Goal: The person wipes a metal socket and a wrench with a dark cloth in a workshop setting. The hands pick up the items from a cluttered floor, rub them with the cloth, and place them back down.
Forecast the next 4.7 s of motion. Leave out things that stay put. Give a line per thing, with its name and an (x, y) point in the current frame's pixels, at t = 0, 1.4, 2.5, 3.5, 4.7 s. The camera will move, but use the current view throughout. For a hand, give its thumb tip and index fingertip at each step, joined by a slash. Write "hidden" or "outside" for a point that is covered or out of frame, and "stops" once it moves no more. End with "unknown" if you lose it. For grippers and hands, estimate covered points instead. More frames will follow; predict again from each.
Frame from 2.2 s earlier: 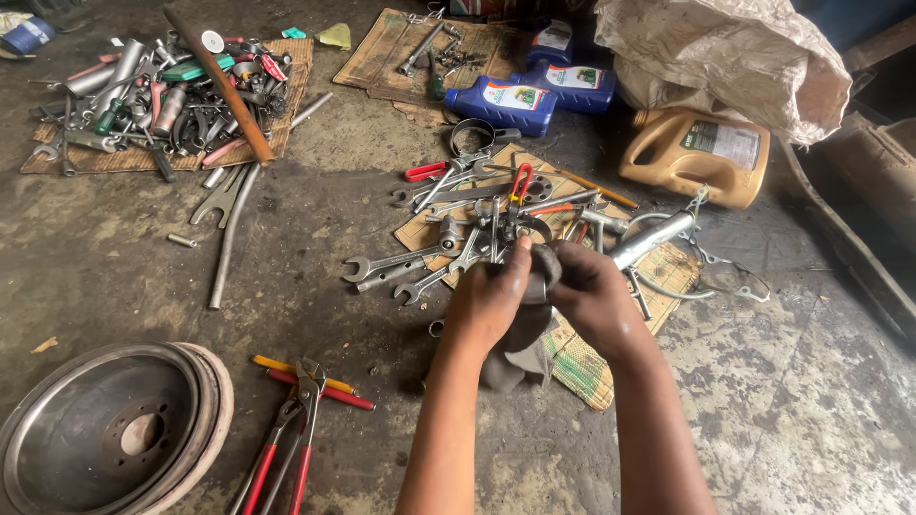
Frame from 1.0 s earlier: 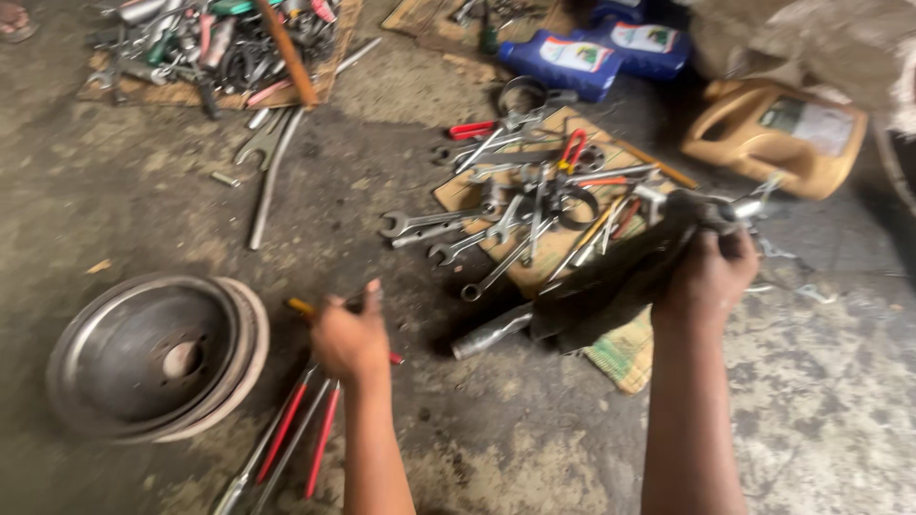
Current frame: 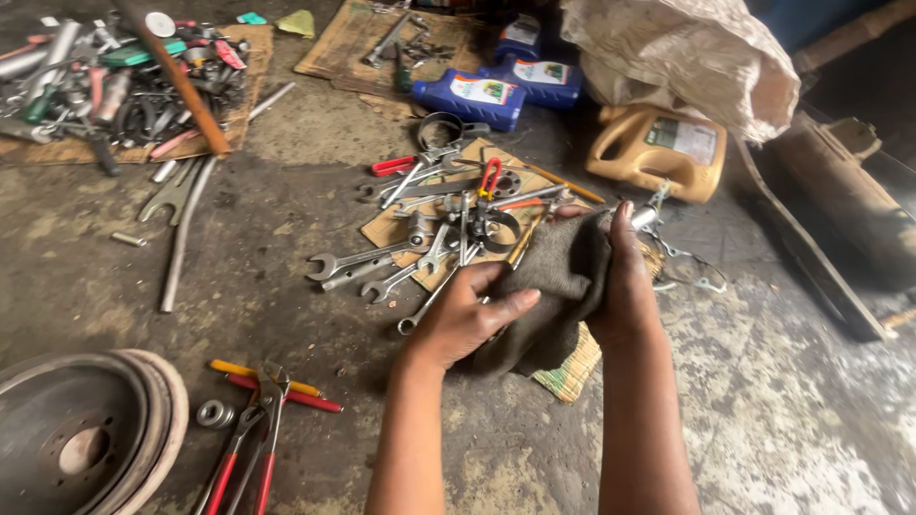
dark grey cloth: (551, 293) (574, 307) (664, 308) (523, 321) (522, 349)
long silver ring wrench: (442, 286) (442, 286) (445, 291) (501, 229) (522, 238)
left hand: (532, 292)/(530, 278) (724, 489)/(750, 428) (395, 310)/(388, 312) (498, 325)/(490, 297) (490, 288)/(479, 281)
right hand: (623, 209)/(573, 211) (566, 247)/(558, 243) (622, 312)/(633, 283) (484, 287)/(482, 280) (485, 257)/(481, 271)

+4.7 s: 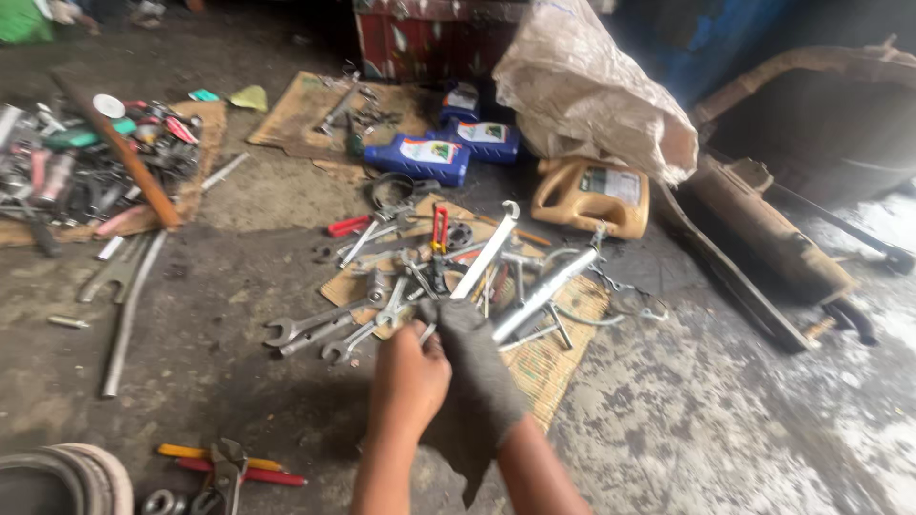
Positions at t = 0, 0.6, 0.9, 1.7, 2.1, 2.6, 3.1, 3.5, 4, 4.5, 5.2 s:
dark grey cloth: (469, 386) (574, 302) (550, 322) (501, 376) (582, 299) (499, 345) (600, 286) (522, 343) (518, 367) (527, 345) (481, 381)
long silver ring wrench: (465, 283) (535, 315) (511, 324) (487, 285) (543, 318) (491, 269) (539, 297) (517, 291) (499, 298) (502, 347) (464, 280)
left hand: (438, 332)/(430, 326) (503, 376)/(499, 372) (476, 371)/(477, 380) (464, 352)/(467, 375) (518, 379)/(514, 418) (469, 345)/(473, 360) (514, 359)/(506, 398) (472, 338)/(483, 367) (467, 346)/(469, 363) (468, 386)/(463, 407) (446, 324)/(448, 339)
right hand: (430, 303)/(428, 316) (577, 252)/(566, 241) (573, 249)/(551, 258) (475, 301)/(469, 315) (584, 205)/(567, 221) (457, 318)/(467, 308) (574, 240)/(572, 241) (476, 338)/(490, 308) (466, 327)/(466, 321) (521, 295)/(512, 293) (428, 330)/(429, 335)

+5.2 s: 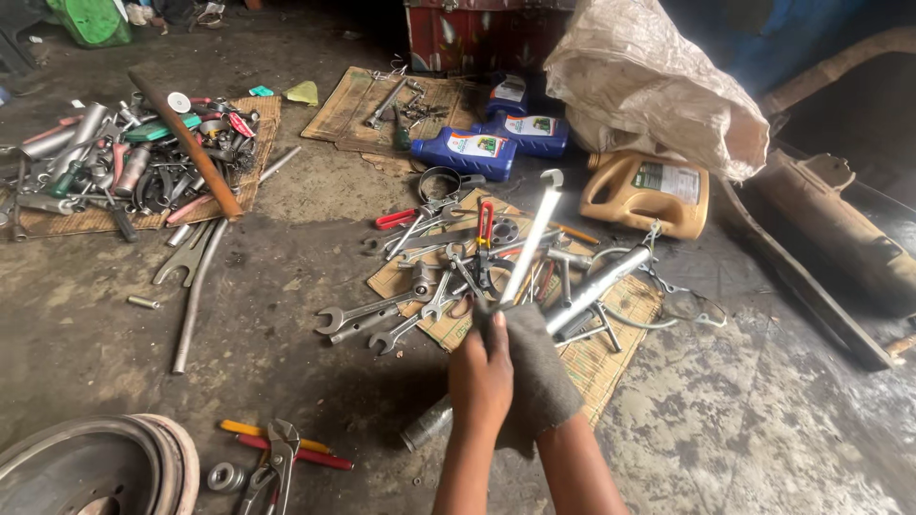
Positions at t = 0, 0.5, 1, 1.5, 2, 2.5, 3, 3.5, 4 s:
dark grey cloth: (532, 375) (607, 319) (560, 338) (537, 334) (529, 340) (544, 323) (586, 322) (588, 321) (573, 329)
long silver ring wrench: (520, 272) (551, 303) (526, 286) (564, 311) (540, 283) (523, 286) (515, 312) (488, 319) (503, 321)
left hand: (497, 316)/(497, 330) (493, 343)/(495, 373) (483, 335)/(488, 361) (503, 341)/(507, 370) (481, 331)/(497, 359) (476, 335)/(487, 360) (433, 335)/(440, 363) (402, 333)/(406, 347) (419, 345)/(411, 363)
right hand: (480, 320)/(481, 326) (552, 284)/(553, 292) (515, 301)/(521, 292) (528, 296)/(526, 293) (475, 333)/(481, 330) (516, 284)/(516, 250) (582, 260)/(571, 250) (575, 277)/(567, 275) (607, 271)/(579, 260)

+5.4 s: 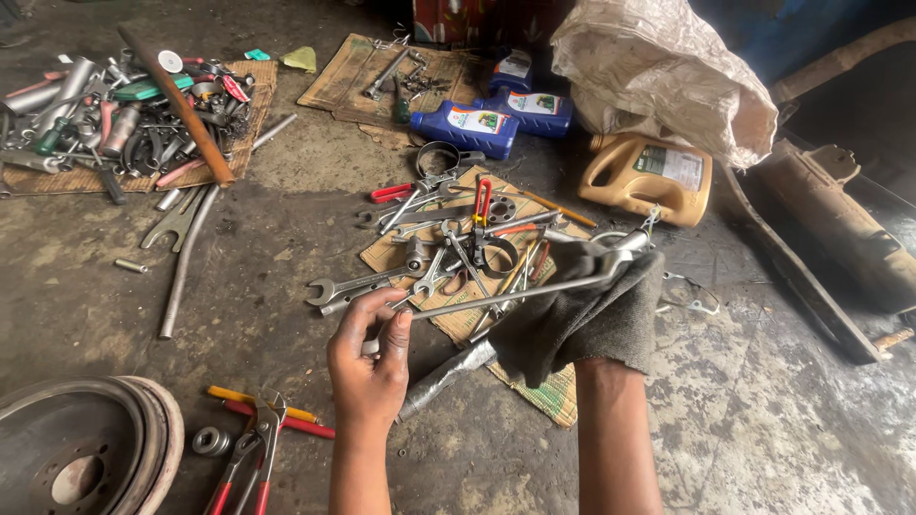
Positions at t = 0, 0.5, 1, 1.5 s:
dark grey cloth: (594, 315) (596, 292) (567, 307) (511, 328)
long silver ring wrench: (494, 299) (498, 316) (469, 269) (481, 231)
left hand: (408, 313)/(401, 297) (429, 323)/(428, 311) (410, 311)/(416, 299) (493, 340)/(466, 291)
right hand: (608, 234)/(593, 240) (574, 233)/(574, 240) (512, 288)/(531, 278) (456, 320)/(464, 307)

